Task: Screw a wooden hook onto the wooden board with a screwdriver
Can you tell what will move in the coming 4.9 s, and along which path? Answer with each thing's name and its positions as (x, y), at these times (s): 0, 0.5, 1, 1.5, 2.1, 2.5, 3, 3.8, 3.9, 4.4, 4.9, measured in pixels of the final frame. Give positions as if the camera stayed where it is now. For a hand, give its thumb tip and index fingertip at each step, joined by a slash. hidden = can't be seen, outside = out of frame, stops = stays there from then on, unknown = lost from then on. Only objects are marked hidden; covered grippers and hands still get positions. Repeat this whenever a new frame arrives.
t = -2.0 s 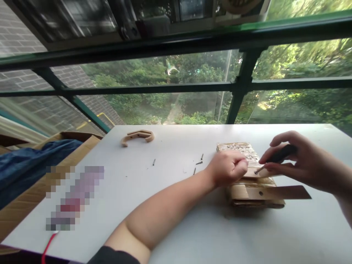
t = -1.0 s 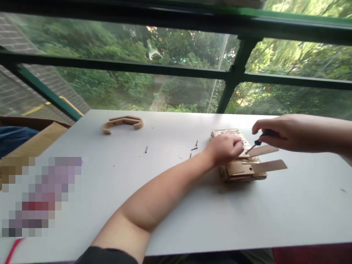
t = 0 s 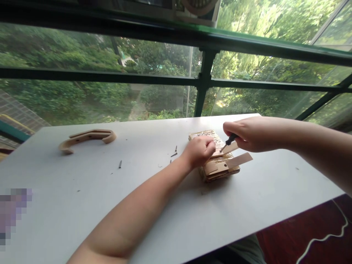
black-handled screwdriver: (229, 142) (227, 143) (227, 142) (224, 141) (223, 136) stops
small metal screw: (221, 151) (221, 151) (221, 151) (221, 151) (220, 149) (221, 148) (223, 148) (226, 146) stops
left hand: (214, 143)/(212, 153) (215, 144)/(211, 153) (216, 148)/(213, 151) (214, 152)/(213, 146) (212, 155)/(212, 148) (212, 155)/(212, 148) (208, 157)/(212, 145) (209, 158)/(209, 155) (208, 157)/(209, 155) (208, 155)/(209, 154) (209, 154)/(208, 155)
right hand: (238, 139)/(232, 135) (228, 138)/(233, 137) (227, 140)/(235, 137) (218, 136)/(217, 138) (220, 140)/(225, 138) (222, 138)/(222, 141) (227, 139)/(227, 136) (231, 140)/(228, 141) (228, 137)/(231, 140) (229, 138)/(225, 137) (226, 137)/(225, 139)

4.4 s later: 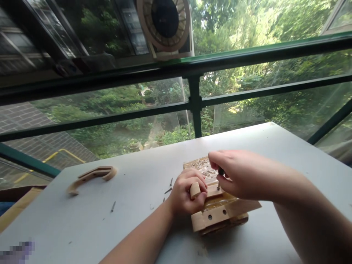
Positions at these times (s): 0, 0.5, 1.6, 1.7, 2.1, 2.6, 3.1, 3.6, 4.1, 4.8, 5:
black-handled screwdriver: (221, 174) (219, 173) (214, 177) (211, 177) (210, 180) (206, 183) (203, 181) (204, 177) (209, 178) stops
right hand: (224, 175)/(221, 172) (218, 175)/(220, 175) (217, 185)/(209, 181) (216, 184)/(210, 183) (211, 185)/(218, 190) (212, 189)/(202, 188) (208, 187)/(204, 186) (211, 183)/(202, 176) (210, 177)/(219, 173) (218, 175)/(209, 179) (214, 173)/(216, 173)

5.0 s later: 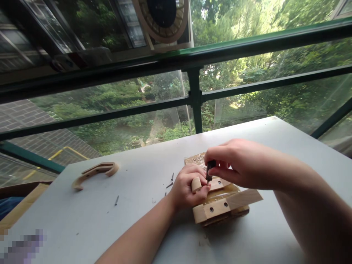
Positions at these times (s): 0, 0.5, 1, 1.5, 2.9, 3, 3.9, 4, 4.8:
left hand: (208, 187)/(206, 188) (208, 188)/(206, 185) (208, 187)/(205, 187) (208, 187)/(207, 187) (207, 191)/(207, 183) (207, 191)/(206, 183) (209, 190)/(206, 181) (208, 191)/(206, 176) (212, 181)/(206, 177)
right hand: (214, 168)/(216, 168) (209, 173)/(222, 169) (220, 170)/(205, 173) (212, 175)/(217, 172) (213, 176)/(210, 167) (212, 176)/(210, 168) (206, 174)/(216, 169) (202, 172)/(215, 171) (208, 175)/(211, 170)

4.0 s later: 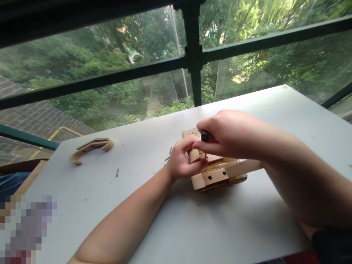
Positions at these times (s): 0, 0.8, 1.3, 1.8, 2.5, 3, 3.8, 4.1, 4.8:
black-handled screwdriver: (205, 139) (206, 141) (209, 138) (209, 140) (213, 141) (211, 141) (209, 117) (202, 128) (202, 129)
left hand: (206, 162)/(204, 148) (210, 152)/(204, 149) (214, 155)/(209, 152) (213, 153)/(217, 153) (209, 151)/(215, 156) (212, 153)/(215, 147) (203, 162)/(205, 153) (205, 162)/(206, 153) (200, 158)/(204, 153)
right hand: (201, 143)/(214, 141) (207, 145)/(211, 140) (205, 142)/(217, 143) (214, 139)/(215, 142) (218, 138)/(226, 140) (211, 146)/(214, 142) (217, 117)/(216, 114) (209, 127)/(208, 123) (208, 128)/(206, 124)

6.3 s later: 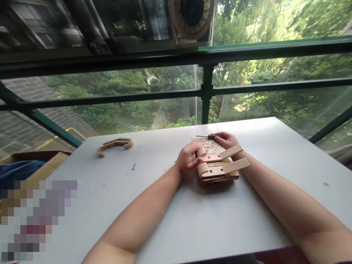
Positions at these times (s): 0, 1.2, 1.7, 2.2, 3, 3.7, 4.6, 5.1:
black-handled screwdriver: (210, 136) (211, 136) (211, 136) (211, 136) (216, 132) (217, 132) (214, 136) (214, 136)
curved wooden hook: (111, 145) hidden hidden (158, 141) (196, 135) (205, 142) stops
right hand: (214, 137)/(213, 135) (217, 135)/(215, 135) (217, 135)/(214, 135) (217, 134)/(215, 135) (223, 128)/(220, 132) (225, 128)/(222, 132) stops

